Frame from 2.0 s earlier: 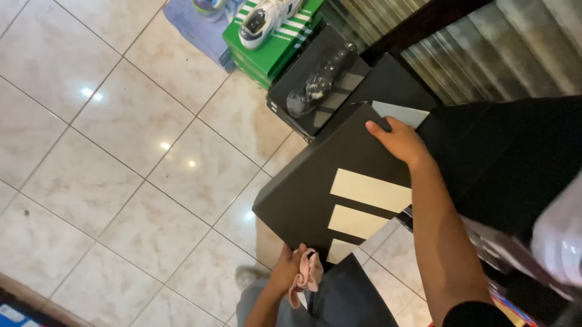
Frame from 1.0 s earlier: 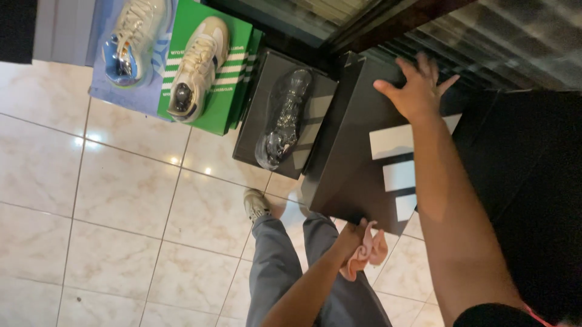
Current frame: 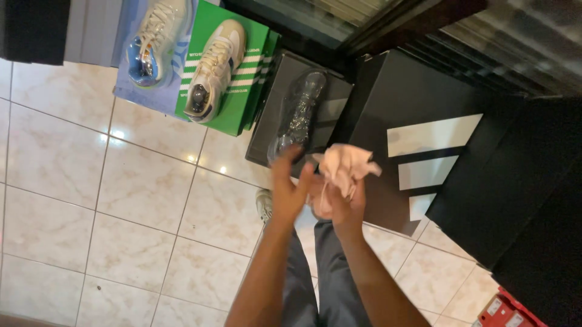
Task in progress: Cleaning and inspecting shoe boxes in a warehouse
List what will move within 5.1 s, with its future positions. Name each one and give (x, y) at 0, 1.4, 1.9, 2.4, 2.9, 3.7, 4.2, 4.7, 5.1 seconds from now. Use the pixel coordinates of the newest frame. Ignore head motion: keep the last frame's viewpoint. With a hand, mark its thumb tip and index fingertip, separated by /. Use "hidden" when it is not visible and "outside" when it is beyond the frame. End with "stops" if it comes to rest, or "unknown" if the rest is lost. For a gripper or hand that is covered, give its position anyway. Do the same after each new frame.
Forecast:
black plastic-wrapped shoe: (298, 116) outside hidden hidden hidden hidden hidden hidden hidden

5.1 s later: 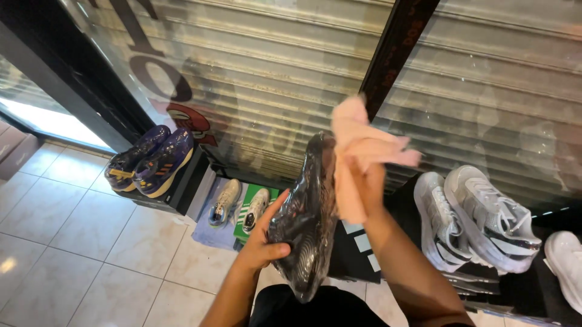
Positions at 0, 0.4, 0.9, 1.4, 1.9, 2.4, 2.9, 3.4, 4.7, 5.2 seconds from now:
pink cleaning cloth: (362, 153) (363, 150) (343, 208) (316, 231) (343, 228) (354, 247) (324, 270) (304, 271) (507, 269) (396, 257)
black plastic-wrapped shoe: (306, 218) (305, 227) (280, 175) (329, 181) (319, 219) (331, 245) (300, 237) (296, 234) (291, 232) (291, 232)
white running sneaker: (491, 218) (491, 218) (491, 218) (491, 218) (491, 218) (491, 218) hidden hidden (468, 210) (360, 210)
left hand: (288, 251)/(290, 194) (283, 248)/(292, 192) (290, 200)/(248, 169) (304, 223)/(310, 205) (300, 239)/(297, 200) (340, 252)/(323, 228) (309, 245)/(291, 229) (302, 242)/(288, 226) (488, 223)/(458, 199) (374, 233)/(355, 206)
right hand: (343, 168)/(356, 144) (342, 156)/(347, 149) (331, 221)/(325, 216) (336, 209)/(326, 200) (337, 216)/(352, 200) (344, 239)/(348, 234) (318, 271)/(321, 275) (297, 268)/(301, 271) (488, 276)/(492, 263) (388, 262)/(385, 252)

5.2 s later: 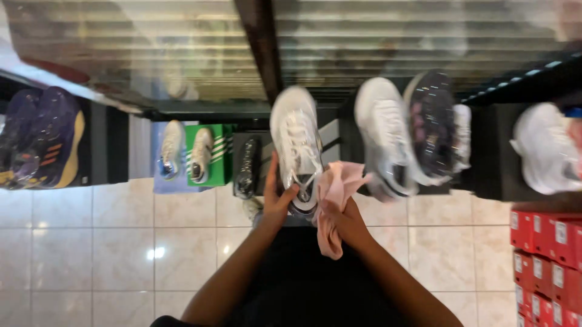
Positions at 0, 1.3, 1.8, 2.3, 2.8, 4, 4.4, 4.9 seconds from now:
pink cleaning cloth: (336, 198) (337, 189) (409, 189) (330, 197) (330, 194) (330, 207) (266, 207) (262, 206)
white running sneaker: (386, 136) (386, 136) (385, 130) (317, 137) (323, 145) (312, 132) stops
left hand: (302, 187)/(278, 155) (308, 165)/(310, 153) (406, 154)/(370, 131) (322, 167)/(301, 147) (325, 174)/(307, 154) (263, 186)/(260, 181) (256, 176)/(237, 168) (237, 180)/(230, 171)
right hand: (326, 208)/(325, 193) (326, 203)/(332, 191) (387, 192)/(401, 179) (321, 205)/(328, 187) (328, 185)/(346, 192) (318, 204)/(330, 211) (257, 208)/(265, 213) (251, 203)/(274, 207)

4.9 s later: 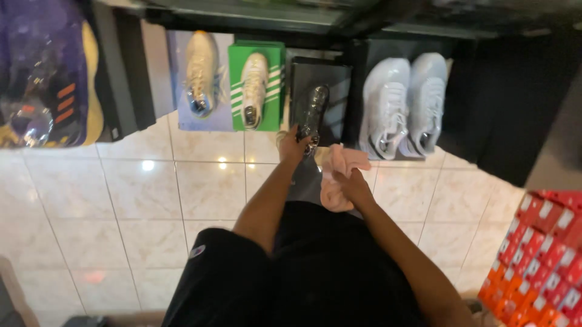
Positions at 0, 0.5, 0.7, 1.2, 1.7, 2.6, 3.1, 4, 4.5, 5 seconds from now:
pink cleaning cloth: (339, 173) (415, 168) (430, 165) (446, 172) (368, 191) (327, 145) (323, 191) (278, 152) (285, 141) (288, 151)
black plastic-wrapped shoe: (313, 116) (411, 118) (426, 121) (425, 128) (426, 128) (426, 128) hidden hidden hidden hidden
small black shoe box with grey stripes: (321, 103) (321, 103) (321, 103) (321, 103) (321, 103) (313, 114) (283, 180) (278, 157) (278, 163) (275, 166)
left hand: (308, 139)/(296, 125) (400, 151)/(384, 128) (422, 148)/(402, 130) (410, 155)/(396, 141) (308, 183)/(304, 176) (294, 145)/(283, 133) (262, 191)/(258, 178) (246, 151)/(245, 149) (247, 155)/(246, 151) (249, 156)/(250, 153)
right hand: (331, 172)/(349, 172) (405, 162)/(410, 165) (423, 159)/(426, 160) (433, 170)/(431, 174) (353, 188)/(359, 200) (319, 149)/(322, 143) (318, 194)/(322, 185) (273, 154)/(269, 146) (274, 139)/(278, 135) (282, 155)/(279, 145)

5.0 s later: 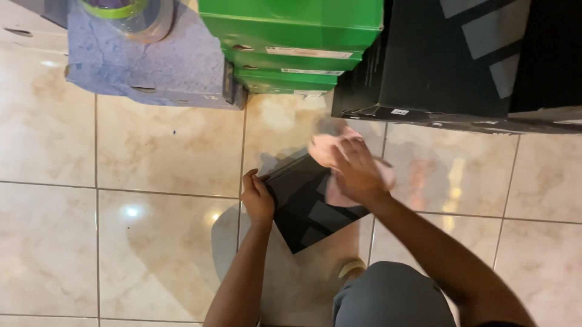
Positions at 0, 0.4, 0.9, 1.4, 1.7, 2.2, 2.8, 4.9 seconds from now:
pink cleaning cloth: (346, 163) (348, 188) (328, 191) (378, 200) (388, 198) (341, 244) (343, 208) (257, 150)
small black shoe box with grey stripes: (314, 198) (321, 190) (333, 192) (329, 195) (327, 208) (309, 188) (305, 172) (236, 199)
left hand: (256, 175)/(258, 169) (254, 175)/(257, 168) (262, 165)/(266, 160) (258, 165)/(261, 161) (286, 188)/(278, 185) (278, 177)/(259, 166) (278, 185)/(259, 188) (211, 152)/(214, 136)
right hand: (330, 173)/(326, 150) (344, 200)/(324, 179) (323, 206)/(315, 183) (379, 189)/(390, 185) (400, 184)/(400, 186) (341, 227)/(346, 226) (348, 210)/(350, 199) (251, 178)/(248, 158)

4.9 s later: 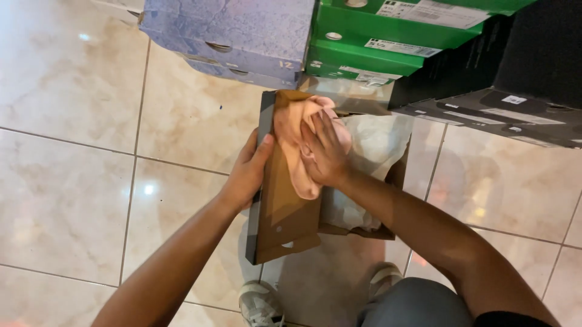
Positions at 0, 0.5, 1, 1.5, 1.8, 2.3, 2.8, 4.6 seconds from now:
pink cleaning cloth: (305, 141) (393, 212) (409, 218) (434, 234) (562, 76) (489, 138) (492, 167) (468, 158)
small black shoe box with grey stripes: (327, 177) (374, 174) (369, 171) (297, 195) (296, 184) stops
black shoe box with grey stripes: (541, 50) (541, 50) (541, 50) (541, 50) (541, 50) (495, 66) (402, 187) (425, 198)
left hand: (272, 134)/(270, 120) (307, 135)/(311, 117) (359, 205)/(374, 173) (287, 210)/(299, 186) (433, 135)/(397, 104) (422, 127)/(387, 110) (342, 173)/(330, 143) (373, 152)/(373, 141)
right hand: (295, 168)/(295, 147) (402, 208)/(387, 200) (403, 192)/(407, 165) (404, 220)/(386, 197) (569, 64)/outside (506, 114)/(512, 84) (495, 137)/(502, 107) (420, 175)/(464, 163)

